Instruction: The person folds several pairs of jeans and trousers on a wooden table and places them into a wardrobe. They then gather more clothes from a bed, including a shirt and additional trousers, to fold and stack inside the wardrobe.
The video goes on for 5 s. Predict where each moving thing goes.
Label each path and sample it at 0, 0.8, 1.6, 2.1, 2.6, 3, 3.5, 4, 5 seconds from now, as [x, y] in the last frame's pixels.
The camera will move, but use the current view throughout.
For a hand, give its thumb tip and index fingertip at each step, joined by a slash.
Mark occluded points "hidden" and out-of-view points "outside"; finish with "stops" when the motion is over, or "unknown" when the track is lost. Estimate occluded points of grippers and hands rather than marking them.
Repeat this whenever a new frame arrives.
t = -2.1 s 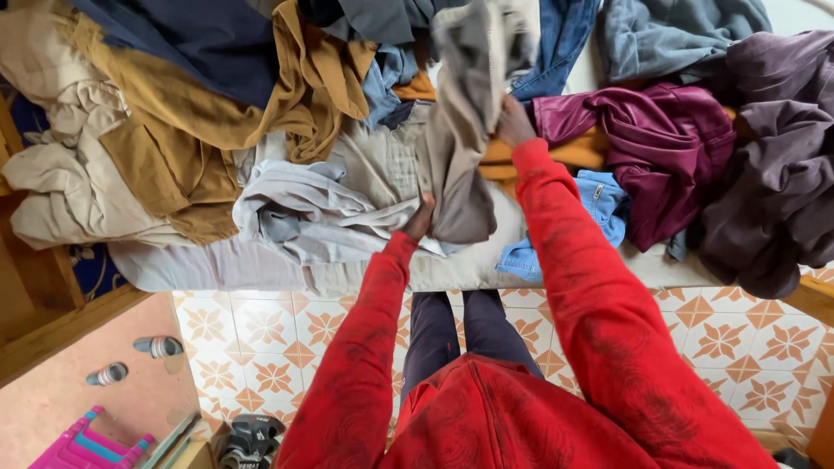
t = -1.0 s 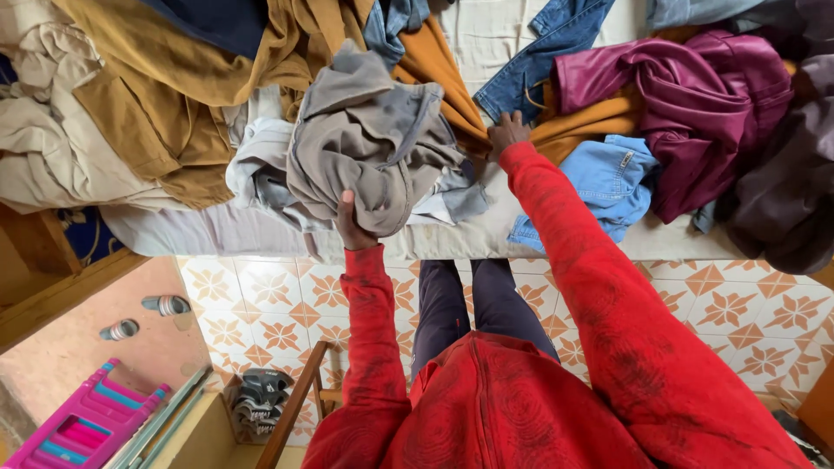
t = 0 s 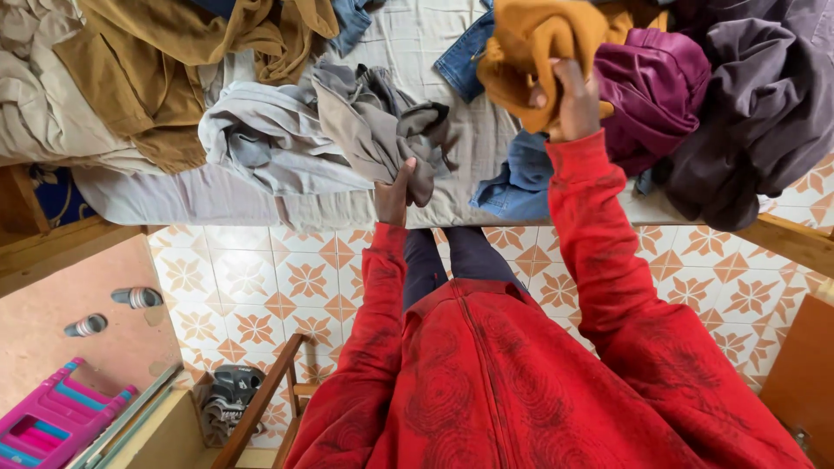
grey trousers: [378, 128] [299, 255] outside outside outside outside outside outside outside
orange sweatpants: [541, 59] [238, 371] [300, 437] outside outside outside outside outside outside
left hand: [410, 162]/[404, 160] [363, 241]/[365, 228] [294, 441]/[283, 431] outside outside outside outside outside outside
right hand: [558, 64]/[542, 69] [342, 284]/[318, 310] [378, 351]/[343, 316] [338, 387]/[298, 398] outside outside outside outside outside

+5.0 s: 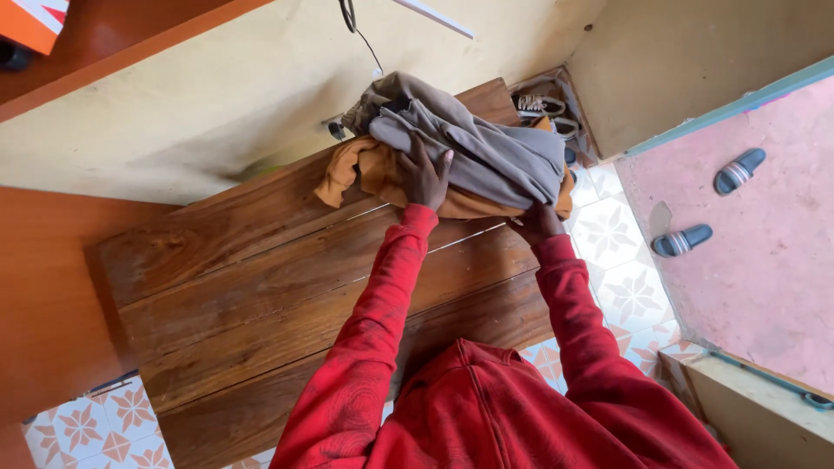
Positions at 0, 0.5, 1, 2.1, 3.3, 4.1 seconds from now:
grey trousers: [469, 146] [466, 138] [467, 126] [405, 247] hidden hidden
orange sweatpants: [424, 189] [429, 186] [431, 175] [385, 277] hidden hidden
left hand: [452, 154]/[411, 132] [442, 173]/[389, 168] [457, 167]/[418, 154] [246, 422]/[234, 410] outside outside
right hand: [532, 197]/[525, 193] [530, 203]/[598, 189] [518, 178]/[512, 154] [289, 392]/[253, 392] outside outside

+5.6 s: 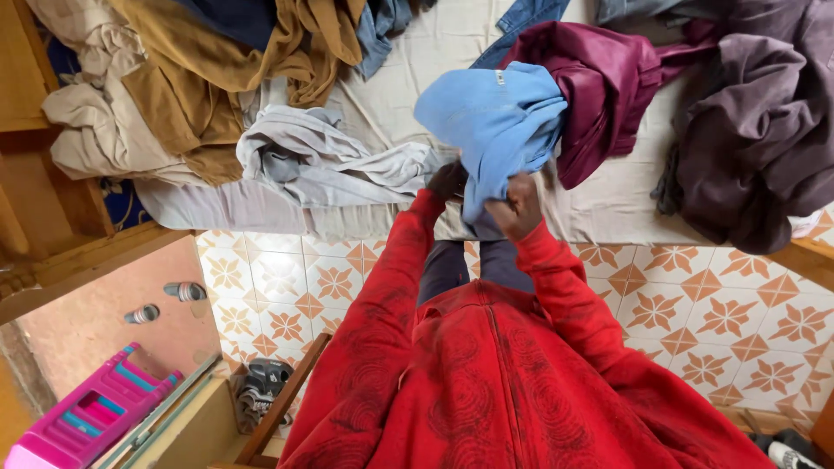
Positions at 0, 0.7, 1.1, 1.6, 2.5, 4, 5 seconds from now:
light blue jeans: [495, 124] [430, 122] [424, 124] [451, 34] outside [435, 53] [408, 115]
dark blue jeans: [521, 26] [521, 26] [521, 26] [521, 26] [521, 26] outside [485, 81]
left hand: [460, 160]/[465, 161] [440, 164]/[428, 140] [383, 139]/[380, 126] [378, 98]/[341, 26] [484, 73]/[468, 63] [453, 104]/[449, 92] [445, 177]/[427, 148]
right hand: [491, 198]/[492, 196] [459, 165]/[470, 130] [495, 169]/[493, 165] [494, 31]/[477, 12] outside/[462, 3] [483, 75]/[487, 79] [513, 115]/[515, 96]

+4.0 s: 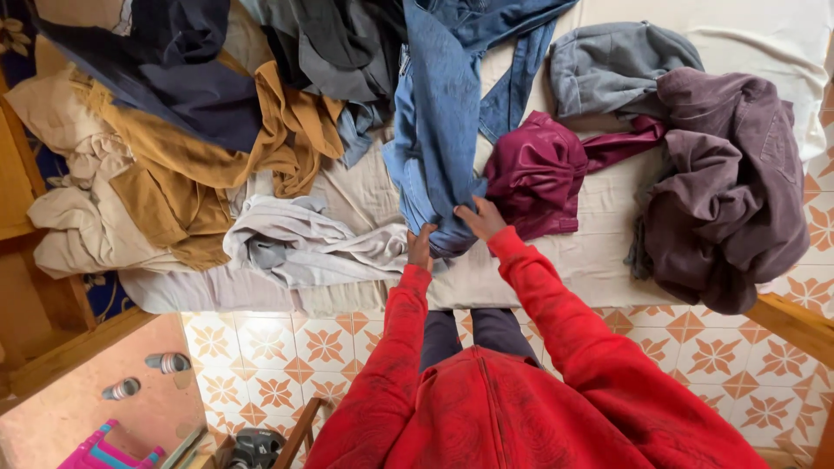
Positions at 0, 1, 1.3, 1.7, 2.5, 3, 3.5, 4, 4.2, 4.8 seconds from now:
light blue jeans: [410, 176] [393, 230] [373, 276] [449, 272] [328, 276] outside outside outside outside outside
dark blue jeans: [456, 91] [443, 288] [409, 298] [298, 371] [257, 457] outside outside outside outside outside
left hand: [431, 225]/[426, 211] [427, 318]/[407, 286] [410, 363]/[389, 328] [309, 362]/[334, 325] [308, 452]/[304, 420] outside outside outside outside outside
right hand: [458, 206]/[462, 205] [488, 266]/[488, 240] [428, 230]/[445, 198] [360, 335]/[347, 320] [357, 318]/[355, 287] outside/[344, 454] outside outside outside outside

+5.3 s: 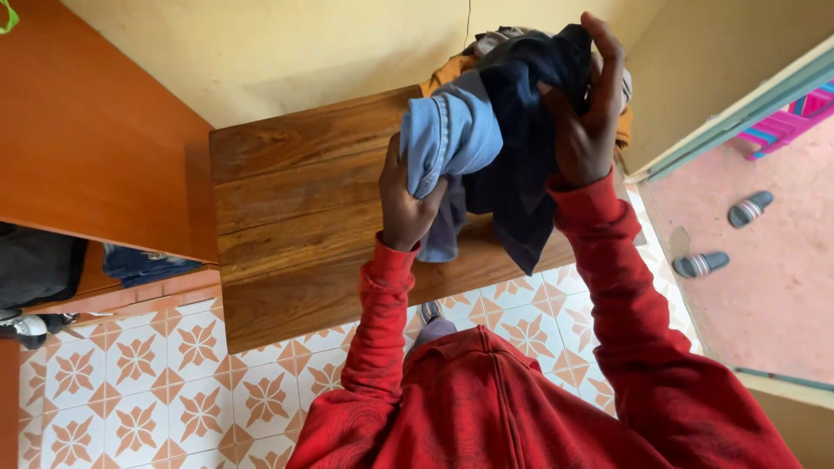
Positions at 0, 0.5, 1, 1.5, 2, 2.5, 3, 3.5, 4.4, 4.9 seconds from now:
light blue jeans: [446, 143] [430, 219] [430, 219] [430, 219] [430, 219] [430, 219] [430, 219] [430, 219] [438, 214] [426, 225]
dark blue jeans: [528, 124] outside outside outside outside outside outside outside [386, 73] [386, 73]
left hand: [443, 173]/[428, 136] [492, 188]/[502, 152] [426, 96]/[438, 79] [512, 69]/[507, 54] [517, 106]/[503, 93] [546, 58]/[496, 64] [572, 78]/[558, 48] [570, 86]/[554, 57] [387, 221]/[366, 213] [360, 246]/[349, 245]
right hand: [544, 90]/[588, 30] [495, 3]/outside [634, 25]/outside [666, 57]/[674, 18] [667, 84]/[673, 58] [616, 56]/[648, 11] [592, 80]/[606, 56] [591, 84]/[608, 57] [469, 206]/[478, 179] [450, 210]/[455, 188]

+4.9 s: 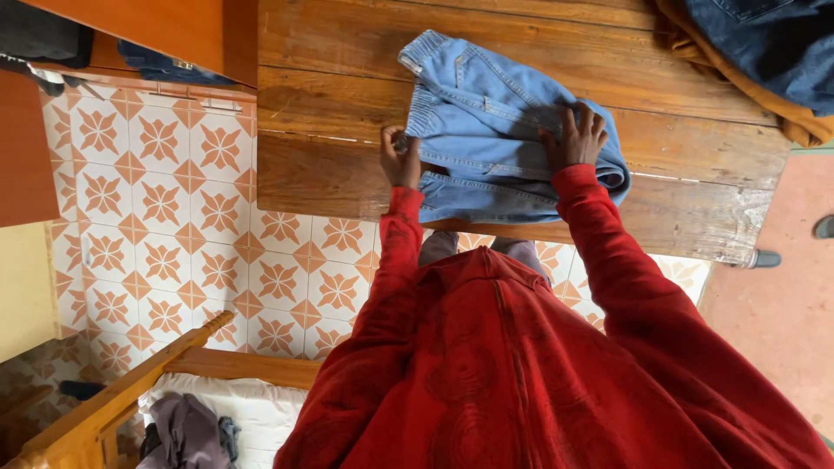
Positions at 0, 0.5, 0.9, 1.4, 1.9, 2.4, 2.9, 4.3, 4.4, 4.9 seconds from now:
light blue jeans: [502, 137] [436, 137] [437, 127] [422, 111] [481, 48] outside [384, 86] [455, 129] [470, 131] [463, 137]
left hand: [416, 135]/[404, 130] [338, 135]/[322, 131] [360, 149]/[322, 151] [409, 158]/[353, 147] [439, 38]/[438, 41] outside [309, 151]/[267, 150] [545, 183]/[577, 161] [556, 172]/[589, 157] [557, 133]/[562, 122]
right hand: [540, 130]/[562, 104] [470, 128]/[476, 106] [519, 63]/[521, 53] [489, 131]/[499, 76] [513, 22]/outside [436, 47]/[394, 28] [438, 169]/[433, 160] [671, 198]/[693, 210] [686, 207]/[707, 219] [639, 239]/[678, 250]

